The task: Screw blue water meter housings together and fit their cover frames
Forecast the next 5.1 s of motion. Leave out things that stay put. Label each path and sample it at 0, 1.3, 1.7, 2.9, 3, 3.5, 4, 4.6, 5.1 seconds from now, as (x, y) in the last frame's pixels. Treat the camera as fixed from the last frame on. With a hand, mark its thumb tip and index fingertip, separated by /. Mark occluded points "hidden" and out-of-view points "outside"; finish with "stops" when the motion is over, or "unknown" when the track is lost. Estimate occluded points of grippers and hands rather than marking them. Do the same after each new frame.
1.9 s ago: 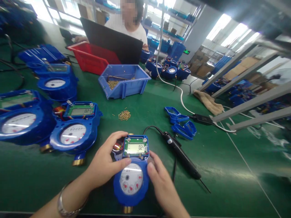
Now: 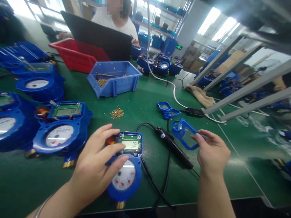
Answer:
blue water meter: (125, 167) (117, 174) (117, 174) (123, 167) (122, 166) (123, 167) (124, 166) (124, 165) (129, 164)
blue cover frame: (186, 134) (159, 183) (156, 181) (133, 139) (126, 141) (125, 144) (125, 143) (125, 143) (132, 177)
left hand: (121, 153)/(124, 149) (148, 157)/(161, 144) (157, 164)/(155, 145) (122, 156)/(111, 130) (121, 157)/(116, 132) (121, 159)/(116, 133) (120, 151)/(116, 133) (120, 145)/(118, 134) (127, 183)/(121, 132)
right hand: (195, 133)/(198, 131) (174, 172)/(142, 181) (171, 176)/(143, 182) (135, 154)/(137, 127) (130, 154)/(129, 127) (128, 155)/(123, 131) (131, 157)/(124, 132) (136, 128)/(127, 135) (145, 178)/(132, 133)

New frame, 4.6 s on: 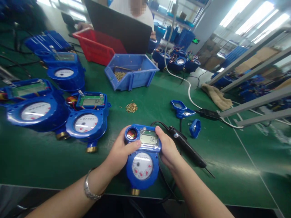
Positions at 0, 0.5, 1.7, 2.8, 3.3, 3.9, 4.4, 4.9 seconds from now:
blue water meter: (142, 157) (153, 159) (140, 152) (134, 147) stops
blue cover frame: (143, 137) (158, 172) hidden hidden hidden hidden hidden hidden
small brass screw: hidden hidden hidden hidden hidden hidden (142, 107) (152, 133)
left hand: (141, 139)/(137, 128) (152, 175)/(148, 128) (136, 151)/(140, 145) (126, 146)/(131, 141) (125, 146)/(131, 139) (126, 146)/(131, 140) (125, 145)/(130, 139) (126, 147)/(131, 140)
right hand: (155, 124)/(145, 130) (173, 174)/(156, 129) (142, 161)/(140, 155) (133, 111)/(135, 109) (138, 109)/(137, 109) (144, 140)/(146, 142) (141, 105)/(142, 105) (151, 131)/(151, 132)

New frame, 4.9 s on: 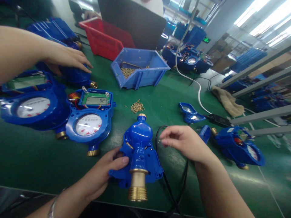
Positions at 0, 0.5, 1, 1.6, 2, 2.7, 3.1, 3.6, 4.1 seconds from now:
blue water meter: (138, 154) (139, 155) (143, 156) (152, 159) (151, 159) (153, 160) (153, 160) (152, 161) (155, 165)
black electric screwdriver: (196, 157) (196, 157) (190, 147) (269, 146) (232, 125) (224, 131) (279, 148) outside (238, 180)
small brass screw: (160, 141) (157, 177) hidden hidden hidden hidden hidden hidden hidden
left hand: (131, 157)/(136, 147) (133, 157)/(135, 155) (138, 158)/(141, 150) (147, 161)/(147, 153) (147, 160)/(146, 152) (151, 161)/(146, 151) (150, 162)/(148, 152) (150, 162)/(148, 152) (150, 164)/(144, 153)
right hand: (159, 139)/(158, 139) (156, 182)/(160, 178) (193, 153)/(197, 140) (243, 140)/(267, 118) (191, 133)/(203, 118) (187, 137)/(198, 127) (220, 145)/(238, 124) (262, 184)/outside (212, 172)/(228, 159)

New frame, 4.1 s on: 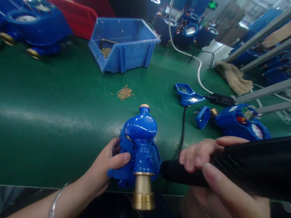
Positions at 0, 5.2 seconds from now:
blue water meter: (140, 151) (151, 162)
left hand: (132, 151)/(131, 140) (137, 167)/(134, 140)

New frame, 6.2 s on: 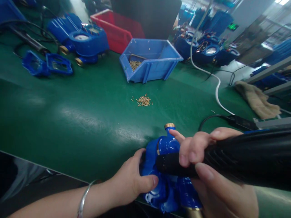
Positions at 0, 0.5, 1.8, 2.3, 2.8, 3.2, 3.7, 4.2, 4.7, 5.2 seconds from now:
blue water meter: (165, 174) (168, 175) (168, 175) (168, 175) (167, 166) (166, 163) (166, 162) (157, 152) (159, 161) (152, 152)
black electric screwdriver: hidden hidden hidden hidden hidden hidden hidden (234, 184) (222, 154) (224, 161)
small brass screw: hidden (133, 100) hidden (161, 182) hidden hidden hidden hidden hidden hidden
left hand: (161, 180)/(151, 151) (132, 99)/(132, 98) (151, 195)/(152, 207) (148, 205)/(147, 217) (164, 180)/(160, 167) (159, 176)/(157, 164) (159, 174)/(155, 159) (151, 156)/(147, 149) (186, 155)/(189, 140) (194, 193)/(187, 170)
right hand: (196, 160)/(220, 136) (206, 176)/(224, 134) unknown

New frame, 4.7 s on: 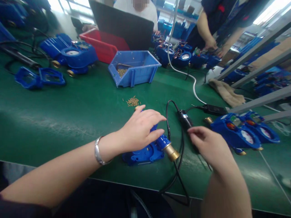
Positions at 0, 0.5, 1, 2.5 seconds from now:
blue water meter: (145, 142) (142, 139) (151, 156) (160, 139)
left hand: (162, 132)/(165, 122) (171, 158)/(168, 146) (152, 157)/(149, 139) (173, 132)/(171, 124)
right hand: (187, 135)/(185, 132) (146, 158)/(149, 141) (168, 140)/(164, 136) unknown

